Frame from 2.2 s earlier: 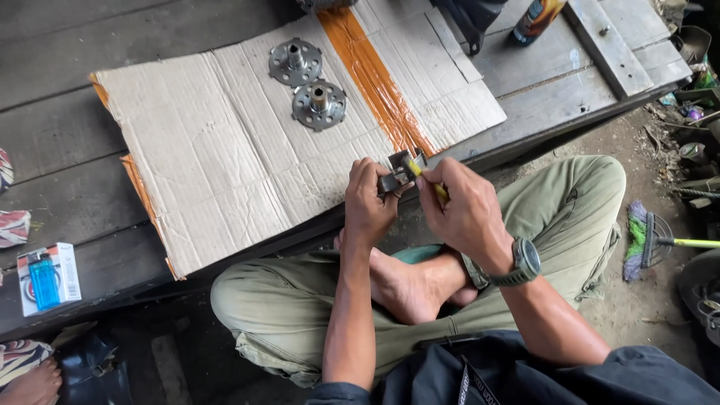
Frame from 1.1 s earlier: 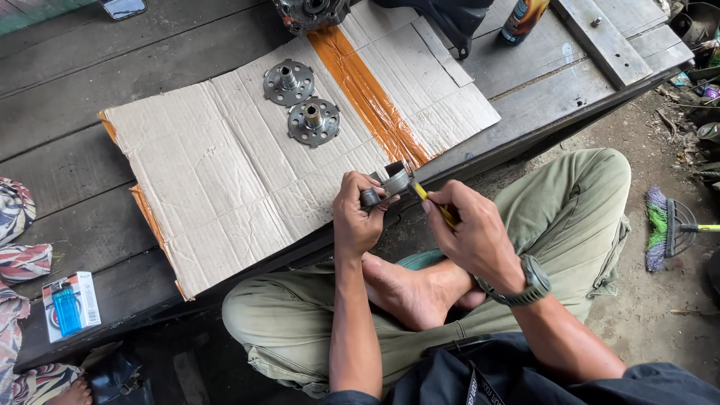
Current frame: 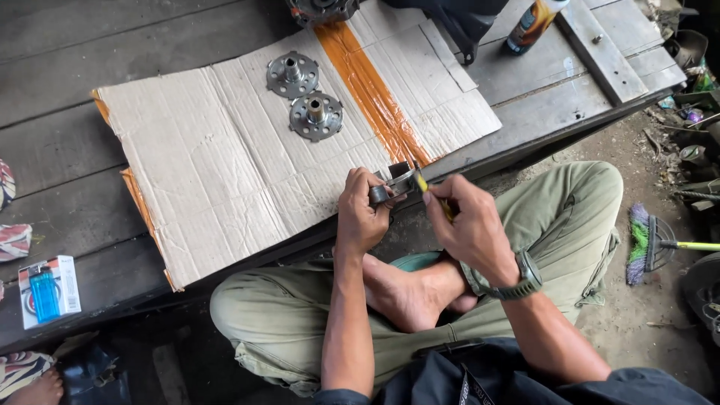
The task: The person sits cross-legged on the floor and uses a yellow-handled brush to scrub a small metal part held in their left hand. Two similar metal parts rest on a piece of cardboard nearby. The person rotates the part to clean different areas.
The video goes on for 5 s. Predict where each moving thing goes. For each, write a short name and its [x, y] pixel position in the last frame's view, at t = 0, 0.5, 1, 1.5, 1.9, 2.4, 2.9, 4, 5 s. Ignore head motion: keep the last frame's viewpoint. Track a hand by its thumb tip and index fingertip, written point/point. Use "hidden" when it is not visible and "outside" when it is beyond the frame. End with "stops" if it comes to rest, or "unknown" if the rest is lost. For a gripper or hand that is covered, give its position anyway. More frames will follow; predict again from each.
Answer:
yellow-handled brush: [441, 202] [445, 183] [436, 210] [451, 187] [440, 207] [455, 190] [447, 195] [446, 206] [444, 203]
right hand: [427, 196]/[431, 201] [429, 172]/[438, 176] [421, 203]/[428, 207] [435, 182]/[443, 184] [425, 200]/[431, 204] [437, 182]/[446, 187] [430, 189]/[435, 191] [430, 203]/[434, 205] [432, 199]/[437, 199]

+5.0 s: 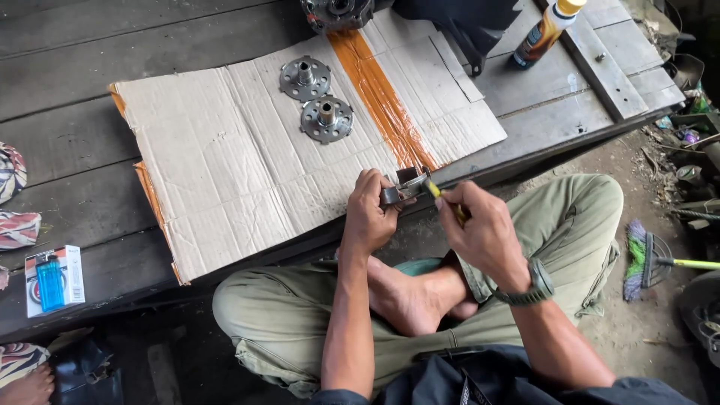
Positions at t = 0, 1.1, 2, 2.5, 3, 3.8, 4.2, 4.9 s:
yellow-handled brush: [452, 207] [455, 207] [465, 207] [456, 206] [453, 202] [469, 189] [490, 184] [473, 178]
left hand: [407, 194]/[389, 198] [406, 189]/[392, 195] [405, 192]/[402, 166] [419, 191]/[403, 190] [419, 193]/[400, 197] [417, 194]/[399, 193] [417, 196]/[405, 189] [415, 195]/[404, 197]
right hand: [441, 203]/[446, 203] [443, 201]/[449, 202] [452, 199]/[455, 192] [444, 198]/[446, 194] [437, 196]/[442, 199] [455, 176]/[457, 175] [468, 179]/[466, 171] [452, 184]/[447, 179]

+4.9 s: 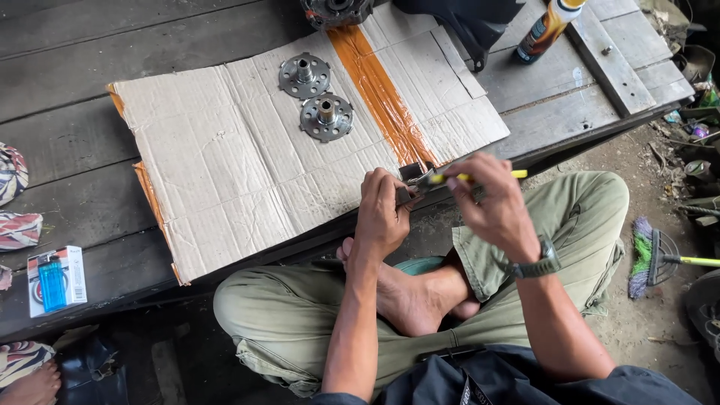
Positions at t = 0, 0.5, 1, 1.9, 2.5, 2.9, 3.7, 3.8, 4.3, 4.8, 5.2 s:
yellow-handled brush: [472, 177] [479, 176] [473, 179] [482, 173] [479, 173] [466, 188] [478, 178] [466, 190] [473, 177] [481, 170] [487, 166]
right hand: [451, 183]/[446, 178] [453, 179]/[446, 174] [445, 181]/[435, 177] [453, 173]/[445, 167] [452, 173]/[444, 169] [442, 187]/[434, 184] [457, 180]/[449, 175] [436, 192]/[430, 189] [443, 186]/[435, 182] [449, 178]/[440, 180] [450, 177]/[443, 176]

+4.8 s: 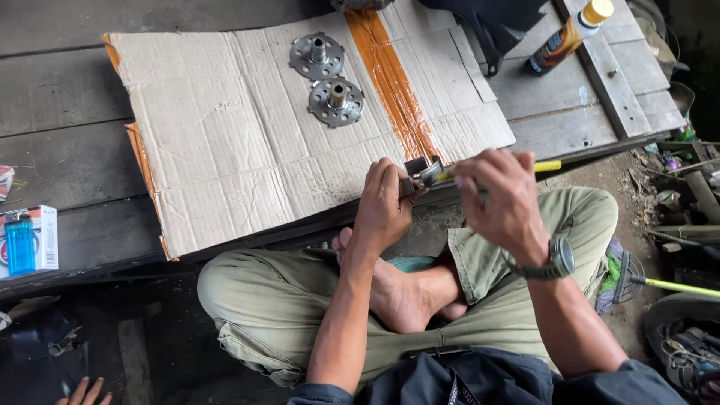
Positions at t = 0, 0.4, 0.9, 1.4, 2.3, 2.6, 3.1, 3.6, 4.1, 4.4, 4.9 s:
yellow-handled brush: [495, 172] [501, 169] [465, 202] [460, 208] [461, 211] [458, 207] [456, 198] [456, 213] [453, 196] [459, 197] [467, 205]
left hand: [411, 185]/[406, 188] [414, 190]/[408, 190] [427, 188]/[411, 189] [428, 187]/[409, 187] [423, 191]/[409, 189] [424, 188]/[408, 191] [426, 189]/[411, 194] [428, 186]/[410, 192] [426, 187]/[410, 192] [426, 190]/[408, 194] [425, 183]/[407, 190]
right hand: [461, 177]/[452, 179] [462, 176]/[455, 174] [455, 199]/[453, 197] [448, 207]/[453, 206] [450, 207]/[452, 208] [448, 203]/[451, 207] [448, 191]/[452, 199] [448, 208]/[454, 213] [446, 193]/[450, 195] [451, 190]/[455, 192] [458, 199]/[464, 204]

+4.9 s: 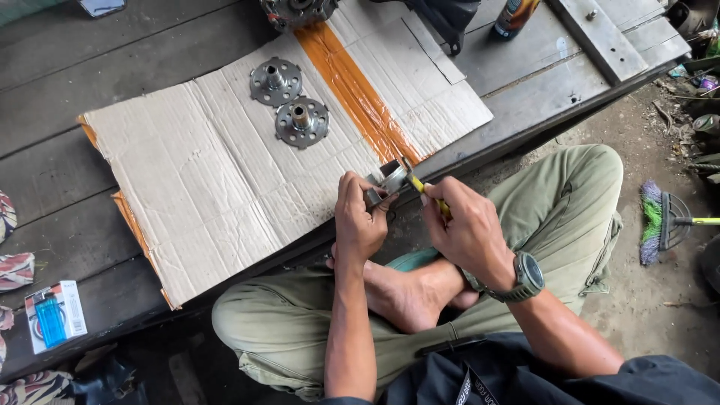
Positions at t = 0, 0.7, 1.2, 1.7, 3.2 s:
round metal clutch part with holes: [387, 182] [380, 184] [383, 187] [377, 180] [386, 147]
yellow-handled brush: [436, 202] [432, 200] [472, 169] [468, 191] [466, 140]
left hand: [393, 188]/[377, 198] [386, 186]/[372, 196] [390, 193]/[370, 202] [365, 181]/[362, 182] [404, 179]/[355, 129]
right hand: [426, 198]/[433, 203] [422, 197]/[427, 199] [464, 160]/[459, 153] [456, 187]/[455, 178] [439, 150]/[439, 153]

